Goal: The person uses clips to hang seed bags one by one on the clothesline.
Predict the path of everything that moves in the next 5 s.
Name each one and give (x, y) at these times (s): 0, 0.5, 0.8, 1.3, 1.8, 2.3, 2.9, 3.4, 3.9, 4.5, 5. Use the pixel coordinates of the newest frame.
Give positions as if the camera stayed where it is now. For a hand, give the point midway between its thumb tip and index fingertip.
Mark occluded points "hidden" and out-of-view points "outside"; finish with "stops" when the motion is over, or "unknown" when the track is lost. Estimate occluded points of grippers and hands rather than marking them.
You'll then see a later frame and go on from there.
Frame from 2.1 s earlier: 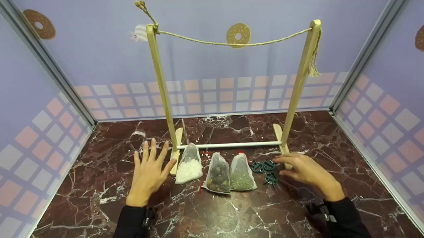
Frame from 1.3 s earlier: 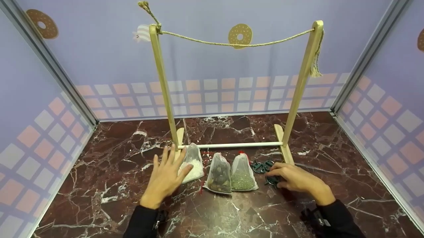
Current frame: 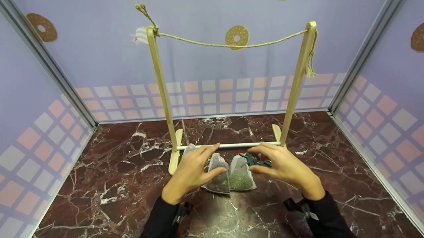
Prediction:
dark green clip: (249, 159) (240, 163) (238, 166) (237, 168) (236, 167) (236, 166) (235, 164) (228, 160) stops
left hand: (220, 155) (230, 159) (230, 164) (231, 165) (230, 166) (230, 164) (228, 164) (220, 159) (219, 160) (219, 159) (217, 156)
right hand: (247, 158) (241, 162) (239, 163) (238, 165) (237, 165) (237, 165) (237, 163) (245, 152) (245, 163) (245, 170) (245, 166)

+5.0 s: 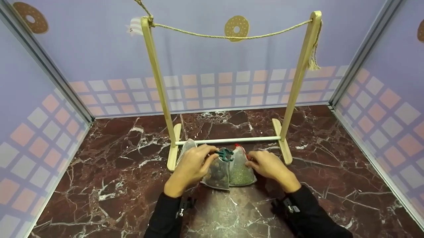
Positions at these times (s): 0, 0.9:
mesh bag of green seeds: (241, 168) (270, 124)
dark green clip: (225, 155) (234, 104)
left hand: (216, 151) (223, 102)
right hand: (245, 161) (272, 112)

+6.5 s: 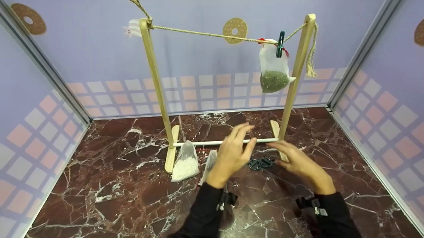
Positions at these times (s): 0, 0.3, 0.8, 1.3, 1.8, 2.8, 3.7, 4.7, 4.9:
dark green clip: (266, 163) (266, 163) (266, 163) (266, 163) (266, 168) (257, 164) (252, 161) (255, 160) (255, 159)
left hand: (252, 130) (253, 144) (259, 161) (259, 169) (257, 171) (256, 162) (249, 159) (252, 157) (252, 157)
right hand: (270, 150) (270, 156) (272, 161) (271, 165) (271, 167) (262, 165) (256, 156) (259, 158) (260, 157)

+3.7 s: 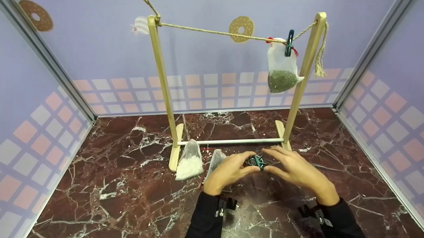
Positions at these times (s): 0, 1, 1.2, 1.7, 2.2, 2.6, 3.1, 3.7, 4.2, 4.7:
mesh bag of brown seeds: (215, 163) (215, 163) (215, 163) (215, 163) (215, 163) (215, 163) (215, 163) (220, 174) (223, 176) (223, 176)
left hand: (254, 159) (258, 157) (258, 157) (260, 157) (259, 156) (253, 155) (228, 146) (215, 151) stops

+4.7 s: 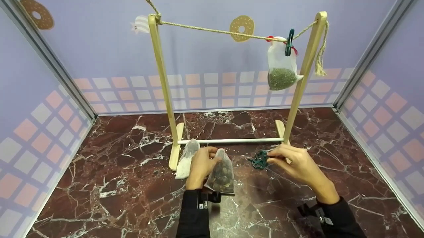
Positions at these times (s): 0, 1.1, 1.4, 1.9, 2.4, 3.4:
mesh bag of brown seeds: (222, 174) (225, 175) (226, 176) (231, 147) (237, 138) (239, 83)
dark green clip: (262, 158) (262, 158) (262, 158) (262, 157) (261, 156) (271, 58)
left hand: (217, 151) (220, 164) (220, 164) (223, 141) (224, 136) (229, 71)
right hand: (265, 157) (266, 157) (265, 157) (266, 157) (264, 155) (275, 60)

